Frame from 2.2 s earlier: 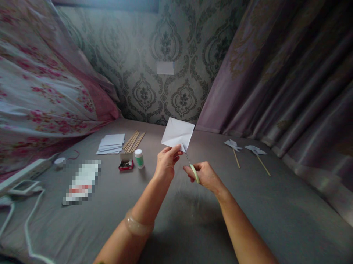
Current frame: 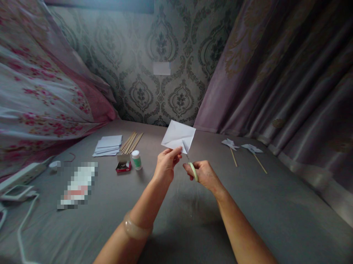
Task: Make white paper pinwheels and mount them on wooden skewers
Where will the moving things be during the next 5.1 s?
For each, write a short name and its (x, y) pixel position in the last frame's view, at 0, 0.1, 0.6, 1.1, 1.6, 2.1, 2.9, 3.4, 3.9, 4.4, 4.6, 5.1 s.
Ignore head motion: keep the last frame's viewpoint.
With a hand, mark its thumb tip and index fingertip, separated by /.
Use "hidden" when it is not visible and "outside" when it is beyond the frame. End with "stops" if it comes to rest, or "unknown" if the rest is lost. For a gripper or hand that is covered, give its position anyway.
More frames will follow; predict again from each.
white paper square: (179, 136) (179, 136) (178, 136) (179, 137) (174, 139) (191, 158) (190, 172) (193, 178) (195, 178) (192, 183) stops
green-handled scissors: (190, 163) (190, 163) (190, 163) (190, 163) (192, 178) (256, 191) (241, 190) (252, 197) (266, 206) stops
left hand: (184, 147)/(179, 151) (185, 148)/(179, 150) (184, 148)/(179, 151) (184, 148)/(179, 151) (179, 148)/(174, 151) (186, 165)/(184, 165) (184, 175)/(183, 174) (184, 179)/(180, 179) (182, 176)/(183, 170) (163, 185)/(164, 184) (144, 172)/(144, 174) (141, 161)/(137, 158)
right hand: (182, 166)/(190, 177) (182, 166)/(190, 177) (183, 166)/(190, 177) (183, 166)/(191, 178) (185, 188)/(196, 193) (246, 195)/(261, 209) (240, 195)/(246, 201) (253, 202)/(258, 204) (263, 209)/(271, 217) (206, 187)/(204, 178) (186, 190)/(186, 177) (188, 194)/(187, 185)

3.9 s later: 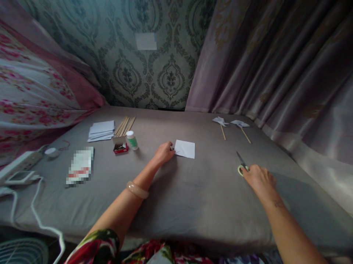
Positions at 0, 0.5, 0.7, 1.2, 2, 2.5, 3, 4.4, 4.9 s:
green and white glue stick: (132, 141) (132, 141) (132, 141) (130, 140) (184, 145) (211, 139) (189, 143) (188, 145) (195, 140)
left hand: (174, 152)/(175, 146) (158, 159)/(158, 158) (138, 150)/(138, 152) (134, 142)/(130, 140) (186, 144)/(183, 144) (177, 152)/(180, 152) (182, 162)/(182, 161) stops
right hand: (242, 168)/(247, 173) (195, 157)/(194, 151) (178, 162)/(178, 152) (180, 164)/(179, 158) (187, 150)/(186, 148) (213, 137)/(215, 138) (184, 142)/(188, 140) (184, 150)/(183, 148) (191, 144)/(191, 142)

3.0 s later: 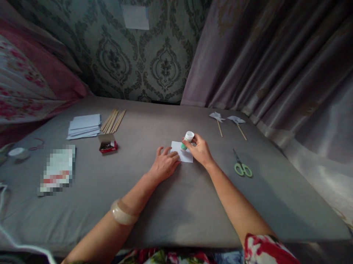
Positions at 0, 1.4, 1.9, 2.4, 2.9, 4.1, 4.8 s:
green and white glue stick: (186, 142) (185, 143) (193, 138) (186, 142) (184, 143) (190, 138) (185, 143)
right hand: (182, 141)/(186, 138) (181, 148)/(180, 146) (189, 142)/(189, 140) (182, 147)/(183, 144) (181, 146)/(182, 144) (187, 142)/(186, 139) (181, 146)/(181, 143)

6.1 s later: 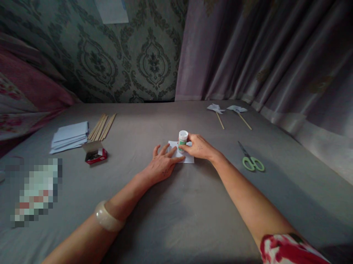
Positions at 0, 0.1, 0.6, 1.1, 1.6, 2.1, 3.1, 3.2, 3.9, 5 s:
green and white glue stick: (183, 142) (181, 141) (182, 142) (181, 142) (183, 143) (182, 141) (181, 142) (182, 142) (201, 119) (124, 141)
left hand: (175, 162)/(184, 159) (175, 162)/(184, 159) (175, 162)/(184, 159) (175, 162)/(184, 160) (176, 162)/(185, 159) (175, 163)/(185, 160) (175, 163)/(185, 159) (175, 163)/(185, 159) (175, 162)/(184, 159) (135, 147)/(130, 146)
right hand: (178, 146)/(178, 143) (178, 146)/(177, 143) (178, 148)/(178, 145) (178, 146)/(178, 142) (179, 148)/(179, 145) (180, 147)/(179, 143) (179, 147)/(177, 143) (179, 148)/(178, 144) (197, 123)/(195, 119) (193, 145)/(191, 145)

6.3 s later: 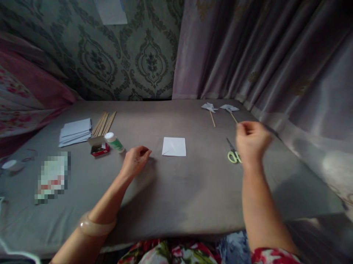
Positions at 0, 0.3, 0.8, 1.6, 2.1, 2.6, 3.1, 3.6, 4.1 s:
left hand: (150, 151)/(150, 153) (164, 147)/(161, 150) (162, 149)/(162, 151) (163, 157)/(166, 158) (164, 156)/(166, 157) (165, 155)/(166, 156) (166, 158)/(167, 157) (166, 157)/(167, 157) (167, 156)/(170, 154)
right hand: (238, 127)/(238, 126) (169, 153)/(171, 149) (170, 156)/(169, 157) (169, 161)/(169, 162) (171, 158)/(171, 161) (173, 155)/(172, 157) stops

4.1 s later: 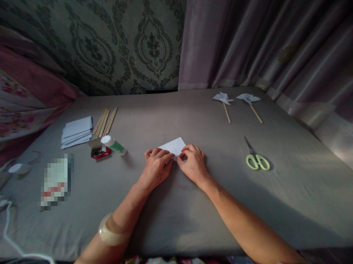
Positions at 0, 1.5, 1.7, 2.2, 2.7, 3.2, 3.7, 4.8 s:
left hand: (172, 159)/(176, 156) (173, 159)/(178, 156) (173, 159)/(178, 156) (173, 160)/(178, 156) (170, 159)/(177, 158) (161, 154)/(164, 157) (170, 160)/(172, 160) (171, 160)/(175, 161)

